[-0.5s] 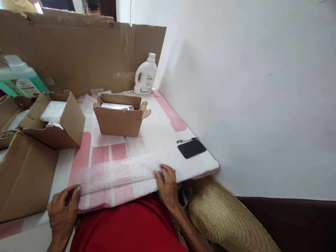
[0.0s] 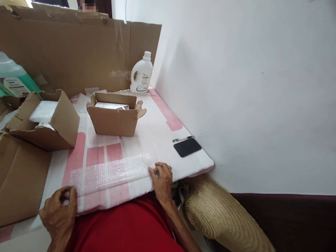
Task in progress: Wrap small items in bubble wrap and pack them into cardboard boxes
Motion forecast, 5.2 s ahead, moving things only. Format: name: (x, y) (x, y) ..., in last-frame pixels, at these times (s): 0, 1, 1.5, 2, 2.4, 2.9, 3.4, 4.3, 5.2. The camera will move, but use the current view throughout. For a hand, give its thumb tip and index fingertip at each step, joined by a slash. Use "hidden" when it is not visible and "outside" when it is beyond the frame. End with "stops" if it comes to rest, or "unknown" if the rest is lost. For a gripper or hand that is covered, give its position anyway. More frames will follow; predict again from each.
clear bubble wrap sheet: (112, 175) (112, 175) (113, 172) (115, 170) (132, 160) (132, 163) (141, 159) (141, 157) (144, 158)
left hand: (73, 188)/(70, 189) (110, 193)/(113, 178) (110, 192)/(113, 177) (116, 190)/(116, 173) (131, 188)/(133, 168) (119, 174)/(124, 160) (126, 177)/(126, 171) (135, 178)/(140, 169) (141, 149)/(145, 146)
right hand: (151, 167)/(153, 172) (117, 196)/(123, 169) (131, 184)/(128, 179) (136, 171)/(137, 175) (146, 166)/(142, 164) (129, 182)/(129, 183) (145, 177)/(144, 181) (147, 170)/(147, 165) (152, 171)/(148, 163)

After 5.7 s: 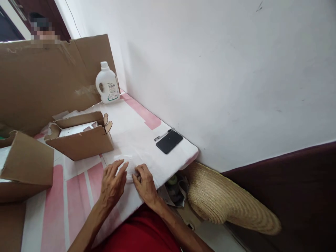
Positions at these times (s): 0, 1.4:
clear bubble wrap sheet: (127, 169) (126, 187)
left hand: (124, 171)/(126, 159) (118, 190)/(116, 187)
right hand: (135, 175)/(132, 172) (125, 178)/(126, 174)

